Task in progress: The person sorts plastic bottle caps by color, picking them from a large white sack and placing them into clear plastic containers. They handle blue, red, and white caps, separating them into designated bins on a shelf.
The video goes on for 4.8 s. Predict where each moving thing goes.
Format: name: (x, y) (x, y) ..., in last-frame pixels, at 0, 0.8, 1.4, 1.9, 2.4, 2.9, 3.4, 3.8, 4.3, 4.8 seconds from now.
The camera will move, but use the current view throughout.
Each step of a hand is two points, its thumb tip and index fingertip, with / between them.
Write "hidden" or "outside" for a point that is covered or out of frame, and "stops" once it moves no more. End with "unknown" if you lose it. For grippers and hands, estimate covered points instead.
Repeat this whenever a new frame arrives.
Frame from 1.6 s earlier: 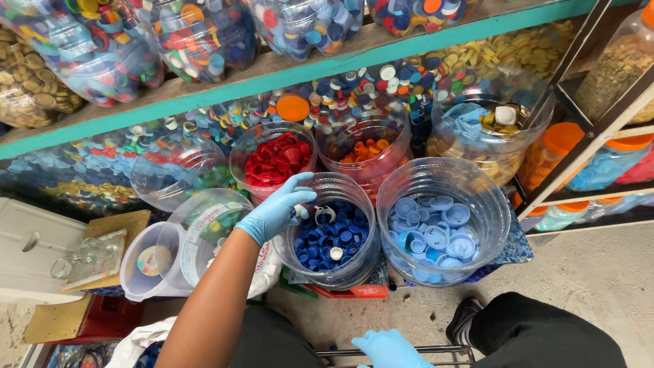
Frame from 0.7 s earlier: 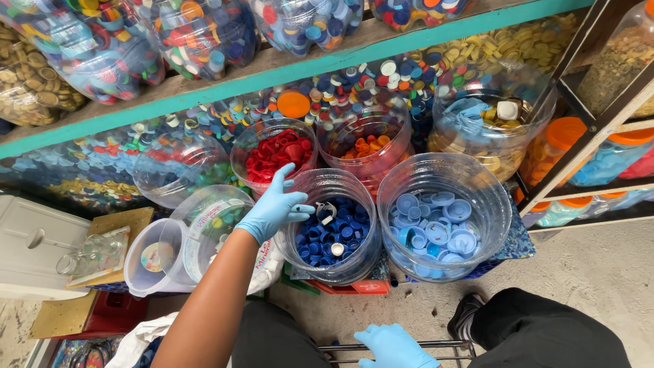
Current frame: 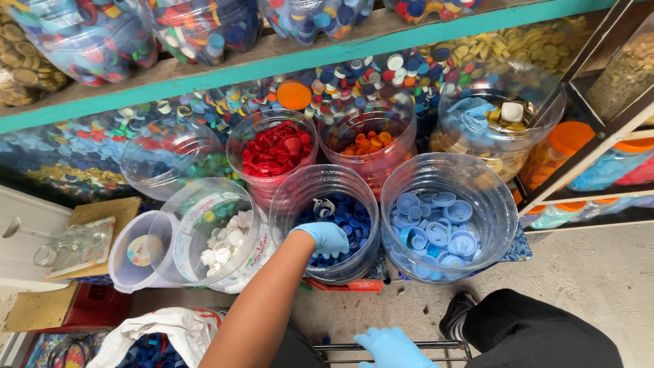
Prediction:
left hand: (345, 249)/(344, 256) (178, 284)/(176, 262) outside outside outside outside outside (204, 363)/(196, 348) outside outside
right hand: (358, 365)/(353, 341) (360, 363)/(355, 338) (387, 350)/(376, 314) (399, 340)/(392, 310) (400, 342)/(392, 310) (400, 341)/(396, 315) (384, 353)/(382, 326) (373, 360)/(369, 335) stops

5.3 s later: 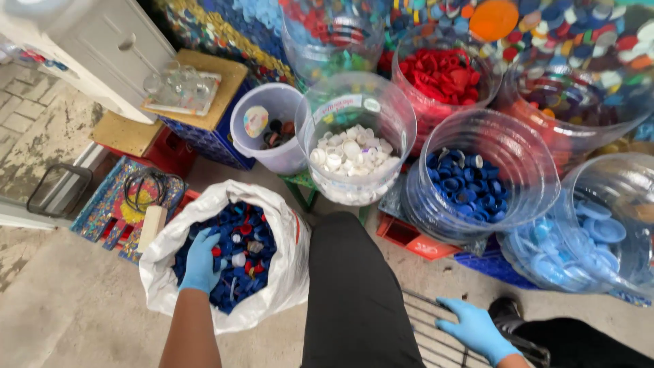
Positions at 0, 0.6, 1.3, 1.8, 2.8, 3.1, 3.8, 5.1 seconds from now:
handful of blue and red bottle caps: (217, 256) (203, 239) (213, 254) (211, 259) (218, 263) (225, 260) (251, 269) hidden
left hand: (219, 236)/(218, 228) (206, 227)/(198, 225) (204, 243)/(213, 236) (199, 250)/(207, 243) (206, 252)/(210, 246) (211, 250)/(221, 245) (236, 255)/(239, 245) unknown
right hand: (436, 322)/(437, 300) (431, 280)/(425, 263) (238, 285)/(250, 292) (251, 266)/(250, 248) (254, 252)/(272, 195) (230, 289)/(223, 246) (240, 273)/(223, 259) (598, 151)/(635, 120)

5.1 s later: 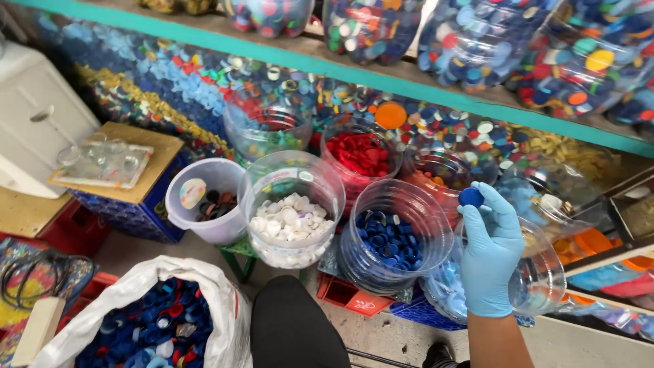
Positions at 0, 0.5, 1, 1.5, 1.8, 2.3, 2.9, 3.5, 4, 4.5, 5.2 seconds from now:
handful of blue and red bottle caps: hidden hidden (219, 323) (375, 340) (365, 342) (375, 339) (379, 339) (381, 337) stops
dark blue bottle cap: hidden hidden hidden hidden hidden (490, 294) (487, 243) hidden hidden hidden hidden
dark blue bottle cap: hidden hidden hidden hidden hidden hidden hidden hidden (396, 331) (424, 306) (438, 249)
right hand: (467, 206)/(482, 186) (458, 204)/(479, 177) (434, 278)/(430, 261) (420, 339)/(408, 367) outside/(374, 358) (475, 304)/(497, 289) (479, 251)/(495, 232) (462, 250)/(463, 218) (391, 343)/(393, 315) (418, 312)/(416, 286) (436, 258)/(446, 224)

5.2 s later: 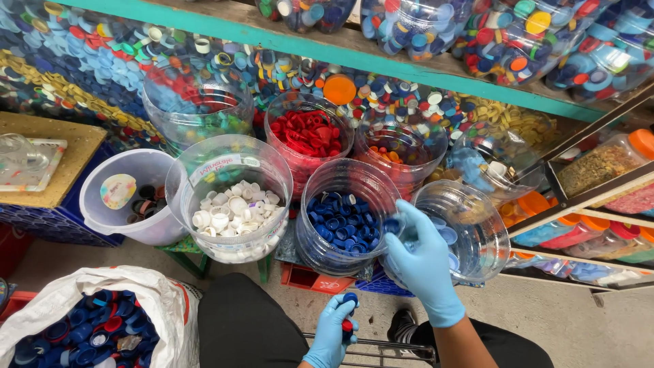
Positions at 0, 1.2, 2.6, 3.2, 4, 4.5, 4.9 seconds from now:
handful of blue and red bottle caps: (348, 318) (349, 331) stops
dark blue bottle cap: hidden hidden (356, 313) (370, 306) hidden hidden hidden
teal blue bottle cap: hidden hidden hidden hidden hidden (354, 312) (370, 301)
left hand: (351, 301)/(351, 301) (356, 313)/(361, 298) (355, 305)/(362, 304) (353, 301)/(360, 307) (342, 290)/(363, 309) (338, 288)/(360, 316) (339, 289)/(360, 305)
right hand: (390, 236)/(399, 200) (368, 291)/(362, 268) (362, 323)/(353, 300) (371, 314)/(372, 304) (372, 256)/(373, 242) (359, 309)/(361, 303) (376, 298)/(374, 295)

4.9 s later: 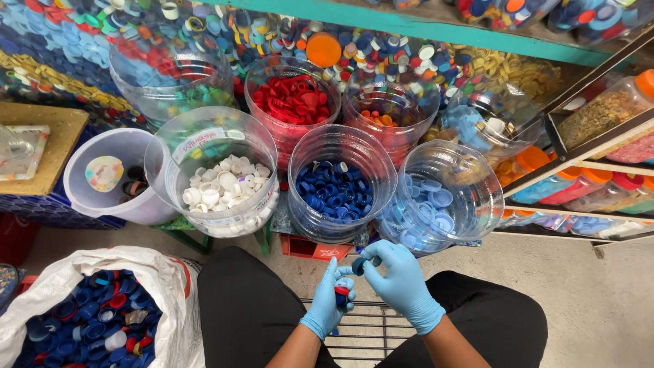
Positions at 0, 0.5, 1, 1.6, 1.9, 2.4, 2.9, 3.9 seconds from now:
handful of blue and red bottle caps: (341, 296) (343, 295) (343, 295) (346, 306) (347, 309) (345, 302) (348, 301) hidden
teal blue bottle cap: (360, 266) (402, 225) hidden hidden hidden hidden hidden hidden
left hand: (333, 256)/(354, 270) (343, 262)/(355, 270) (336, 257)/(358, 270) (336, 260)/(357, 260) (340, 260)/(366, 270) (341, 259)/(366, 271) (342, 259)/(367, 270) (349, 266)/(362, 276)
right hand: (366, 262)/(365, 260) (408, 213)/(401, 211) (368, 222)/(361, 216) (339, 293)/(341, 293) (339, 296)/(345, 292) (424, 216)/(424, 212) (467, 187)/(490, 162) (355, 306)/(345, 292)

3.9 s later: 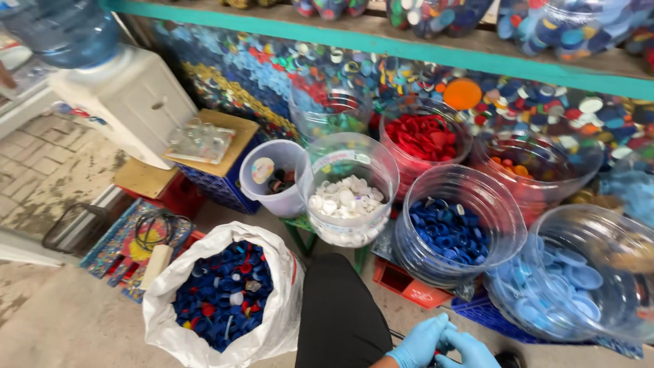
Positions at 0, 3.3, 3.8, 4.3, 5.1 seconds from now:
handful of blue and red bottle caps: hidden (451, 160) (443, 179) (449, 178) hidden
left hand: (445, 313)/(457, 329) (477, 148)/(472, 150) (466, 173)/(469, 172) (465, 172)/(475, 178) (460, 208)/(456, 197)

